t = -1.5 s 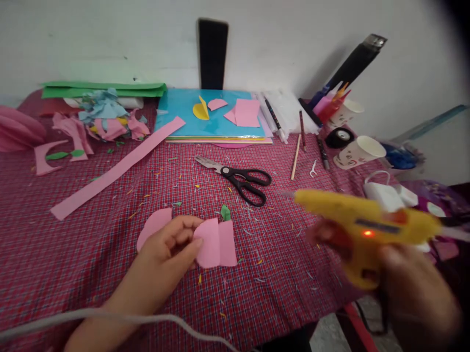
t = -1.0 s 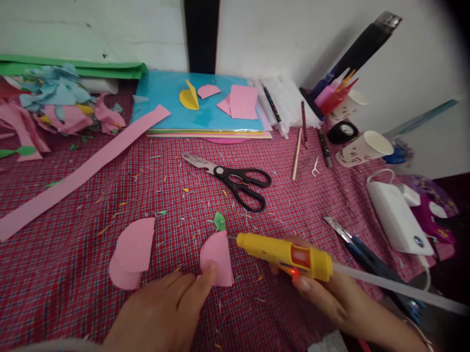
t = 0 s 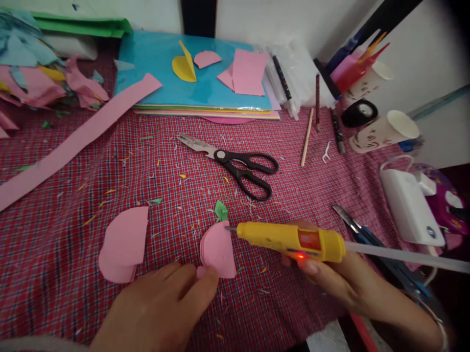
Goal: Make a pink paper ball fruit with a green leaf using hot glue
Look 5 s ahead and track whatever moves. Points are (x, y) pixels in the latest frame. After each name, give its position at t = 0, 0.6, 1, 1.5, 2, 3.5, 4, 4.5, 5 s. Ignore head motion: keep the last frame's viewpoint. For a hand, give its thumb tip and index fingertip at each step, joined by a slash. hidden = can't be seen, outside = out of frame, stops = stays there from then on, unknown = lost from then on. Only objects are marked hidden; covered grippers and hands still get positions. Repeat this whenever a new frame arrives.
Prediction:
yellow hot glue gun: (297, 242) (299, 262) (306, 273) (304, 257) (305, 252) (298, 266) (303, 254) (277, 266) (339, 204)
folded pink paper semicircle: (201, 272) hidden hidden hidden hidden (205, 276) (205, 277) (202, 279) (170, 244)
left hand: (180, 289)/(209, 279) (186, 289)/(210, 280) (190, 288)/(211, 278) (188, 290)/(214, 277) (187, 290)/(213, 279) (181, 304)/(213, 279) (186, 305)/(213, 280) (183, 308)/(212, 282) (153, 256)/(173, 245)
right hand: (296, 266)/(276, 239) (299, 287)/(277, 259) (309, 295)/(288, 277) (308, 283)/(283, 267) (306, 278)/(287, 268) (288, 287)/(269, 254) (291, 280)/(271, 253) (286, 290)/(266, 260) (337, 217)/(337, 195)

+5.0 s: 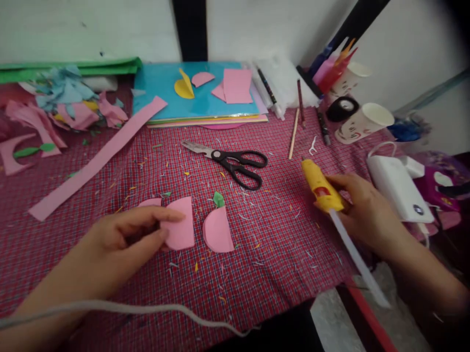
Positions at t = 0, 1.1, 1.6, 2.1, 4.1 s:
yellow hot glue gun: (322, 188) (308, 191) stops
folded pink paper semicircle: (179, 223) hidden hidden (215, 234) hidden
right hand: (321, 200)/(320, 181) (250, 234)/(239, 231) (251, 235)/(234, 232) (249, 235)/(231, 229) (249, 233)/(228, 229)

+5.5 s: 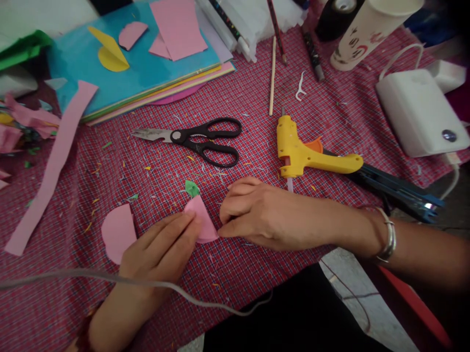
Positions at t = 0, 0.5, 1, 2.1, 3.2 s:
pink paper fruit with green leaf: (201, 217) (200, 217) (200, 217) (200, 215) (186, 219)
folded pink paper semicircle: (201, 220) (201, 220) (201, 219) (200, 218) (188, 220)
left hand: (187, 241)/(203, 231) (197, 236)/(205, 234) (197, 231)/(207, 227) (205, 239)/(211, 230) (186, 245)/(206, 228)

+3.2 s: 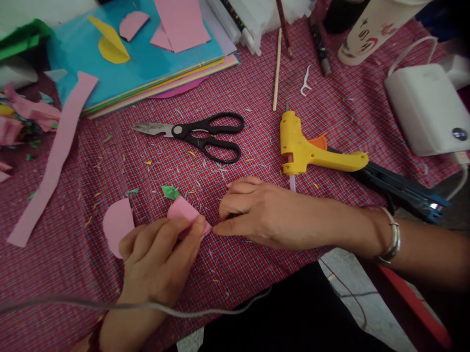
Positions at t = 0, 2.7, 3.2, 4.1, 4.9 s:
yellow hot glue gun: (298, 148) (298, 148) (298, 148) (298, 148) (374, 111)
pink paper fruit with green leaf: (187, 214) (193, 222) stops
folded pink paper semicircle: (118, 223) (102, 257) (135, 233) (136, 266) (197, 245)
folded pink paper semicircle: (115, 248) (122, 250) (145, 239) (108, 239) (108, 239)
left hand: (186, 240)/(206, 224) (93, 255)/(128, 256) (117, 238)/(135, 248) (138, 251)/(154, 242) (186, 272)/(197, 260)

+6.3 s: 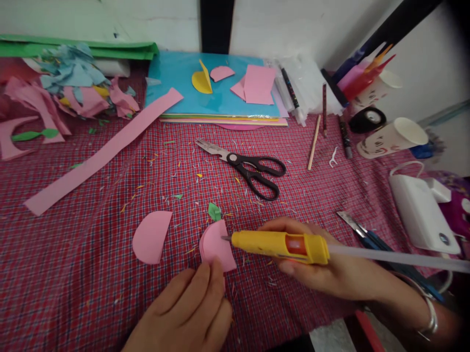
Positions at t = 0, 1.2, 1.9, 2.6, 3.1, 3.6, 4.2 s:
yellow hot glue gun: (285, 246) (286, 238) (303, 267) (296, 333) hidden hidden (273, 249)
folded pink paper semicircle: hidden (223, 286) (222, 290) (222, 294) stops
left hand: (217, 316)/(221, 303) (216, 319)/(223, 299) (215, 322)/(225, 303) (215, 327)/(224, 306) (209, 331)/(224, 310) (212, 332)/(224, 310) (212, 328)/(224, 310)
right hand: (277, 266)/(261, 235) (278, 259)/(263, 229) (291, 285)/(268, 245) (285, 302)/(261, 282) unknown

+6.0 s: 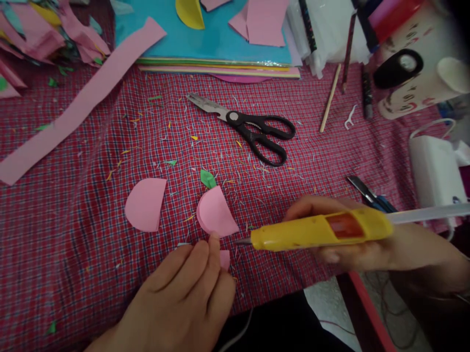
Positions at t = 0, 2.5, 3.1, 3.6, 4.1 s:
yellow hot glue gun: (330, 231) (364, 169) stops
folded pink paper semicircle: (225, 259) (212, 216) (216, 212) stops
left hand: (215, 289)/(230, 273) (181, 253)/(207, 237) (188, 243)/(211, 233) (188, 248)/(209, 235) (190, 244)/(211, 235)
right hand: (314, 263)/(284, 230) (254, 217)/(233, 213) (253, 216)/(235, 213) (256, 219)/(244, 226) (254, 218)/(238, 221)

